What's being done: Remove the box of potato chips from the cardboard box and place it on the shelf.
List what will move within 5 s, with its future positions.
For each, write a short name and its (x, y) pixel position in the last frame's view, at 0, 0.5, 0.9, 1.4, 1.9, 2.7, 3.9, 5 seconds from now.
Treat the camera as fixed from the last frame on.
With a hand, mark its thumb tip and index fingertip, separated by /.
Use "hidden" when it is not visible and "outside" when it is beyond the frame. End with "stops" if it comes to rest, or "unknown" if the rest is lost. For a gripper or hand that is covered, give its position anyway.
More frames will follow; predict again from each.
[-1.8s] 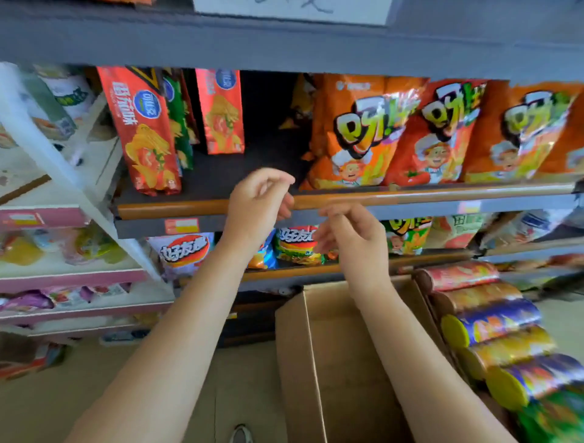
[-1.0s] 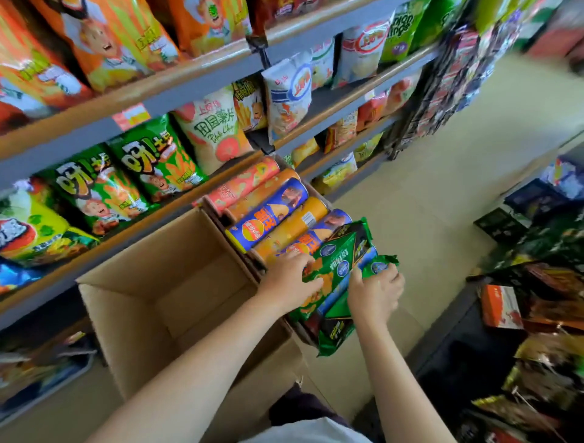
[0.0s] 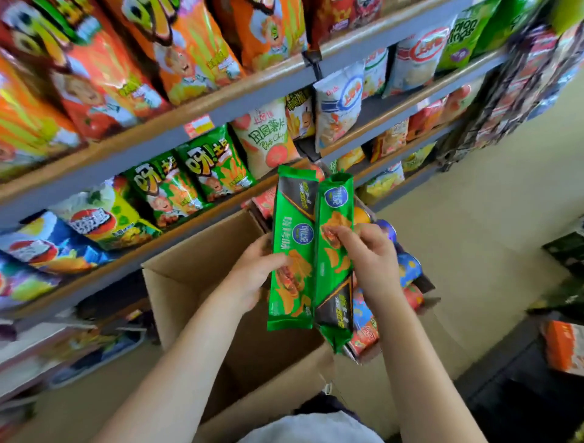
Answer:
green potato chip pack: (294, 248) (87, 293) outside outside outside outside outside outside
green potato chip pack: (335, 260) (160, 280) (75, 292) (4, 334) outside outside hidden hidden
left hand: (295, 262)/(294, 237) (137, 258)/(158, 252) (23, 286)/(70, 285) outside/(18, 298) outside/(8, 290) outside outside outside
right hand: (335, 229)/(350, 253) (124, 291)/(151, 241) (54, 309)/(82, 239) (28, 306)/outside outside outside outside outside

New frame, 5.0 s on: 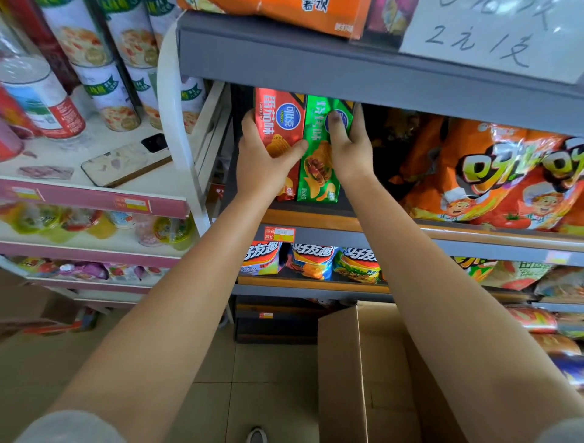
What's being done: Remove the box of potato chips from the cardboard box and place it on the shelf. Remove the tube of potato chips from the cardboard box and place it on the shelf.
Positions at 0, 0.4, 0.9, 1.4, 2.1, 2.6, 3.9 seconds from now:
red potato chip pack: (279, 142) (280, 141) (283, 160) stops
dark blue Lay's chip tube: outside outside outside outside outside (575, 399) outside
dark blue Lay's chip tube: (570, 370) (570, 370) (570, 370) (570, 370) (570, 370) (573, 383) outside
left hand: (306, 141)/(261, 116) (306, 141)/(265, 118) (305, 182)/(275, 142) (471, 405)/(452, 382) outside outside/(580, 414) outside
right hand: (330, 114)/(339, 101) (325, 96)/(332, 93) (366, 170)/(371, 161) (486, 427)/(476, 424) outside/(581, 420) outside/(582, 358) outside

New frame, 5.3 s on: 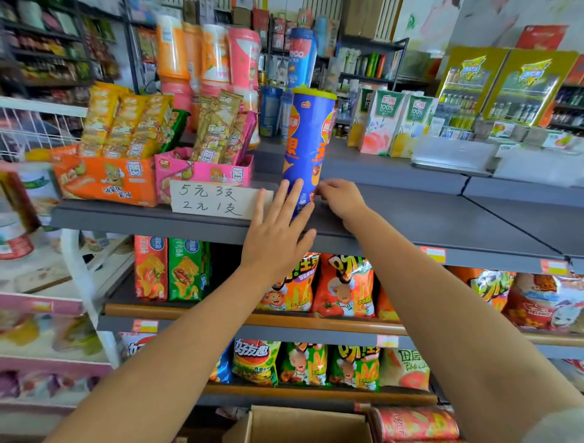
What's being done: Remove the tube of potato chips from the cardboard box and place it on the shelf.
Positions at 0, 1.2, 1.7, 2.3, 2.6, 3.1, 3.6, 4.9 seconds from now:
light blue chip tube: hidden outside outside outside outside outside (388, 179) (343, 149)
red chip tube: outside outside outside outside outside outside (493, 183) (378, 158)
left hand: (309, 227)/(304, 201) outside outside outside outside outside/(400, 442) (444, 206)/(401, 176) (365, 215)/(356, 203)
right hand: (319, 185)/(312, 191) outside outside outside outside outside/(499, 437) (470, 201)/(473, 195) (400, 203)/(393, 198)

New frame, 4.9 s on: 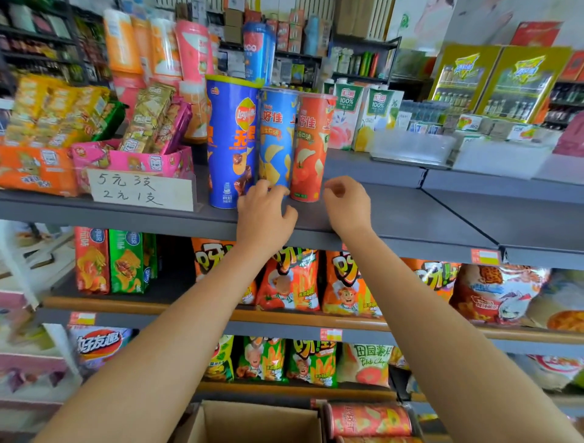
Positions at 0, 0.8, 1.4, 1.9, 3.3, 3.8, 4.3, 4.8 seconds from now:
red chip tube: hidden outside outside outside (356, 345) (319, 151) stops
yellow chip tube: outside outside outside outside (448, 346) (403, 159) (365, 157) (353, 151)
left hand: (290, 204)/(285, 192) outside outside outside (393, 377)/(341, 334) (344, 177)/(312, 149) (326, 195)/(294, 179) (322, 196)/(289, 175)
right hand: (328, 191)/(323, 187) outside outside outside (461, 360)/(416, 357) (382, 174)/(396, 175) (342, 182)/(365, 183) (344, 189)/(366, 183)

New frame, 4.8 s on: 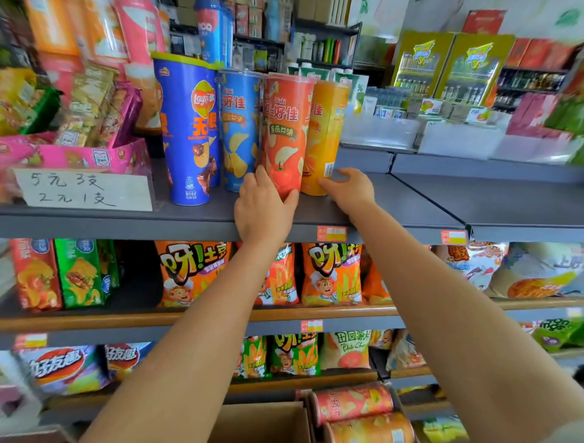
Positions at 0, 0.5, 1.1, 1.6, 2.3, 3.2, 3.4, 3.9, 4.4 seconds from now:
red chip tube: (286, 137) (260, 151) stops
yellow chip tube: (323, 137) (329, 181) stops
yellow chip tube: outside outside outside outside outside (395, 342) (415, 251) (363, 142) (330, 149)
orange chip tube: (370, 430) (370, 430) (370, 430) (370, 430) outside (463, 341) (474, 247) (414, 142) (376, 149)
left hand: (294, 186)/(258, 165) (333, 404)/(331, 393) outside outside outside (411, 345)/(400, 336) (449, 254)/(424, 247) (400, 149)/(359, 131) (347, 202)/(315, 179)
right hand: (317, 178)/(338, 170) (373, 385)/(372, 390) outside outside outside (511, 376)/(425, 346) (493, 265)/(439, 267) (391, 177)/(400, 156) (357, 177)/(374, 171)

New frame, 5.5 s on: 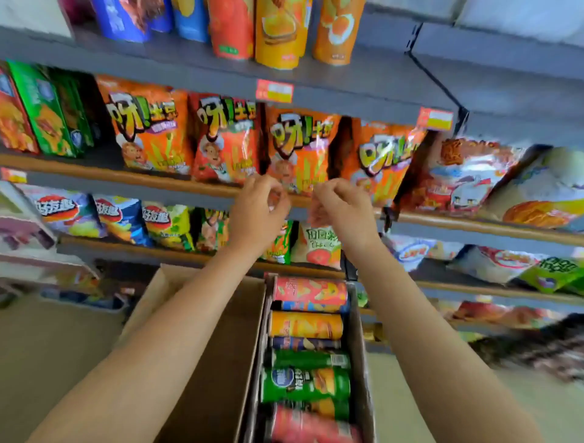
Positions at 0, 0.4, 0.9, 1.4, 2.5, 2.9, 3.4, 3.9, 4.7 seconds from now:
green chip tube: (306, 383) (300, 387) (301, 377) (257, 375) outside outside outside outside hidden
green chip tube: (310, 359) (310, 359) (310, 359) (302, 367) outside outside outside outside hidden
left hand: (283, 193)/(280, 195) (264, 383)/(259, 355) (285, 382)/(273, 385) (271, 370)/(263, 364) (455, 35)/outside (424, 46)/(403, 2) (379, 50)/(380, 47) (393, 85)/(405, 80) (273, 387)/(269, 354)
right hand: (318, 192)/(315, 205) (310, 405)/(313, 368) (286, 401)/(308, 387) (327, 385)/(326, 351) (494, 61)/(523, 38) (442, 38)/(466, 27) (422, 60)/(427, 61) (440, 90)/(437, 93) outside/(302, 406)

